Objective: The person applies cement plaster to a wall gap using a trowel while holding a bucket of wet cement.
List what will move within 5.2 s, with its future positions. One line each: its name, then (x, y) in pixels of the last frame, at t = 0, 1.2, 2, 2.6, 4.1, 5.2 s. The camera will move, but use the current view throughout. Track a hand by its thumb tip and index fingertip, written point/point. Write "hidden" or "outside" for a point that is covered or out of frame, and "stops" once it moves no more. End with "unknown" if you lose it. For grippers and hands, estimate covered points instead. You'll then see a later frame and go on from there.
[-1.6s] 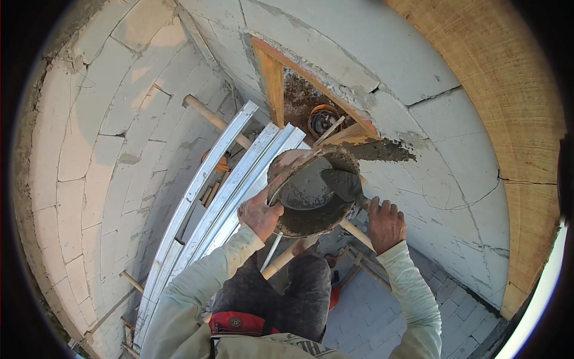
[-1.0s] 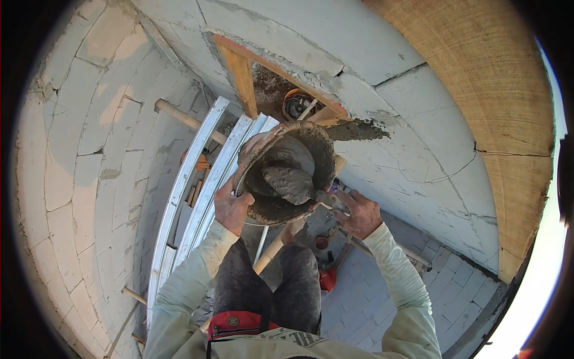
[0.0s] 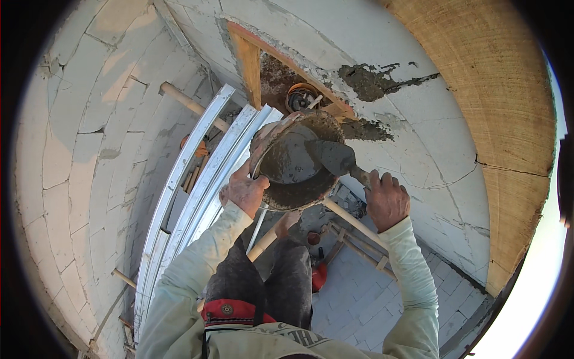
cement-stained bucket: (297, 161) (257, 142) (245, 144) (222, 140) (207, 114) (200, 124)
pointed steel trowel: (341, 162) (396, 97) (267, 156) (314, 49) (262, 31) (227, 127)
left hand: (260, 180)/(255, 151) (228, 170)/(224, 144) (215, 172)/(211, 143) (196, 167)/(195, 143) (178, 144)/(176, 121) (173, 154)/(171, 130)
right hand: (369, 189)/(376, 176) (421, 152)/(427, 144) (302, 176)/(303, 156) (354, 96)/(360, 90) (304, 58)/(312, 59) (268, 144)/(265, 120)

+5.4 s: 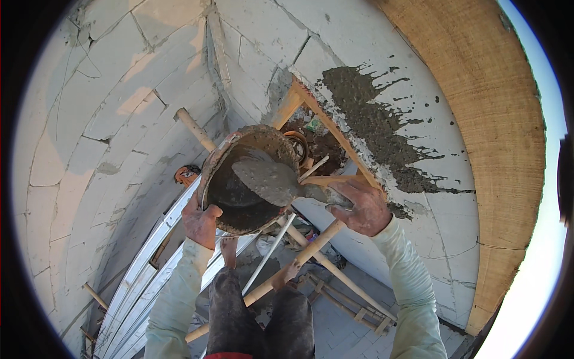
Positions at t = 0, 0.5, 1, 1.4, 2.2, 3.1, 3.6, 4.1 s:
cement-stained bucket: (249, 180) (226, 197) (260, 211) (276, 209) (267, 215) (288, 234) (285, 246) (331, 254)
pointed steel trowel: (283, 185) (391, 122) (295, 203) (301, 222) (402, 225) (336, 256) (416, 239) (330, 254)
left hand: (215, 209)/(214, 185) (198, 225)/(194, 198) (231, 236)/(222, 203) (238, 241)/(230, 200) (232, 243)/(223, 206) (254, 265)/(243, 226) (255, 272)/(244, 236) (294, 279)/(291, 242)
right hand: (333, 208)/(331, 181) (405, 169)/(406, 166) (324, 227)/(324, 208) (345, 248)/(347, 223) (424, 261)/(431, 244) (393, 259)/(388, 234) (435, 270)/(442, 253) (360, 271)/(364, 252)

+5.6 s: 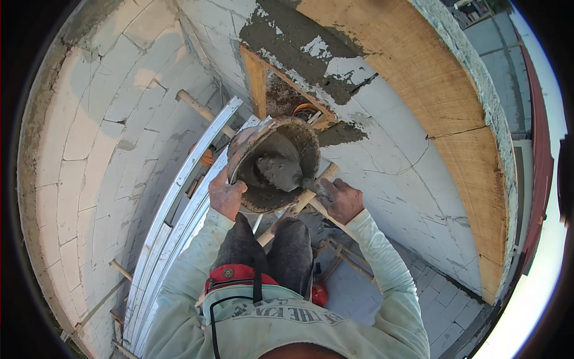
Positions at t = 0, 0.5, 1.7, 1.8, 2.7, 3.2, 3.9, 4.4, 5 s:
cement-stained bucket: (274, 165) (256, 169) (282, 174) (282, 173) (293, 176) (277, 179) (293, 179) (270, 174) (262, 179)
pointed steel trowel: (289, 177) (400, 127) (325, 181) (354, 150) (309, 184) (393, 148) (308, 182) (328, 152) (318, 173)
left hand: (242, 183)/(239, 155) (229, 192)/(227, 171) (257, 192)/(251, 164) (256, 193)/(251, 167) (267, 192)/(261, 166) (255, 194)/(249, 168) (270, 194)/(264, 173) (249, 192)/(240, 169) (243, 196)/(233, 170)
right hand: (326, 197)/(326, 176) (419, 169)/(420, 158) (362, 192)/(361, 181) (380, 176)/(382, 172) (340, 202)/(341, 185) (415, 183)/(418, 173) (337, 198)/(338, 185) (359, 167)/(361, 161) (350, 192)/(353, 173)

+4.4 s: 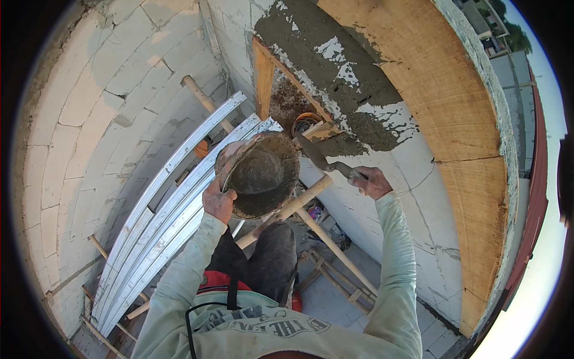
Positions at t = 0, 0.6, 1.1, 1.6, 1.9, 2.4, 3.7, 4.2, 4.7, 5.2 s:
cement-stained bucket: (257, 174) (248, 179) (246, 172) (233, 167) (229, 173) (245, 167) (241, 166) (228, 154) (201, 165) (235, 171)
pointed steel trowel: (321, 161) (309, 180) (271, 180) (345, 118) (372, 136) (268, 177) (289, 167) (268, 166) (386, 77) (285, 182)
left hand: (232, 190)/(226, 165) (225, 193)/(219, 165) (221, 190)/(216, 163) (206, 189)/(202, 164) (205, 191)/(199, 166) (224, 186)/(218, 160) (215, 184)/(211, 154) (197, 177)/(192, 145) (177, 189)/(170, 159) (204, 190)/(201, 158)
right hand: (352, 180)/(354, 174) (340, 206)/(345, 186) (305, 203)/(307, 182) (362, 145)/(365, 141) (394, 180)/(402, 163) (297, 189)/(298, 172) (318, 193)/(322, 174) (308, 196)/(313, 172) (405, 130)/(406, 132) (322, 208)/(326, 189)

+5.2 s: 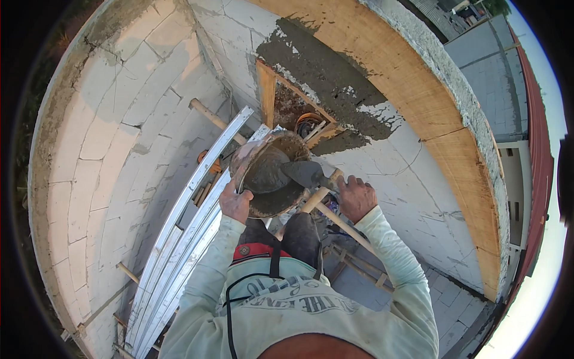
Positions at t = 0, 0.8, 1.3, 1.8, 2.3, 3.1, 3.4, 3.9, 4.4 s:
cement-stained bucket: (271, 174) (278, 173) (290, 178) (304, 179) (294, 176) (300, 178) (292, 172) (266, 171) (267, 176)
pointed steel trowel: (311, 177) (331, 178) (387, 178) (315, 183) (343, 190) (329, 173) (305, 178) (339, 142) (341, 165)
left hand: (248, 192)/(241, 168) (253, 193)/(248, 167) (267, 193)/(262, 167) (279, 192)/(272, 169) (266, 194)/(260, 166) (277, 195)/(271, 168) (266, 193)/(258, 170) (242, 195)/(232, 171) (247, 196)/(238, 172)
right hand: (343, 192)/(344, 177) (368, 188)/(365, 176) (412, 210)/(419, 195) (348, 201)/(347, 184) (388, 201)/(384, 184) (352, 194)/(353, 178) (335, 199)/(336, 180) (371, 160)/(370, 153) (371, 188)/(377, 170)

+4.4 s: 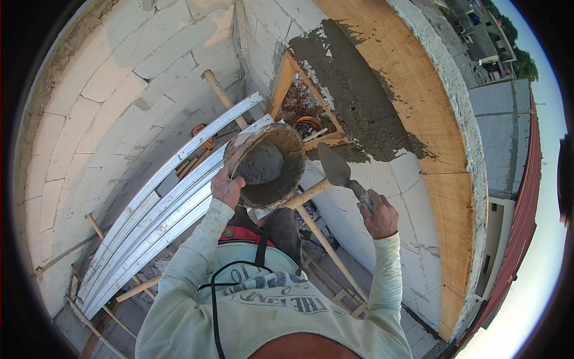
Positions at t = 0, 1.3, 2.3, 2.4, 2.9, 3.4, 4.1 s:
cement-stained bucket: (265, 165) (237, 132) (157, 175) (157, 174) (160, 171) (152, 153) (167, 130)
pointed steel trowel: (341, 174) (333, 92) (334, 222) (337, 219) (337, 211) (317, 205) (305, 162)
left hand: (241, 179)/(238, 153) (209, 153)/(205, 132) (141, 200)/(133, 187) (140, 201)/(133, 188) (141, 199)/(136, 186) (130, 175)/(128, 162) (141, 150)/(141, 136)
right hand: (364, 204)/(373, 189) (351, 113)/(351, 115) (334, 238)/(343, 239) (337, 236)/(345, 237) (336, 229)/(343, 230) (317, 222)/(327, 225) (303, 182)/(310, 185)

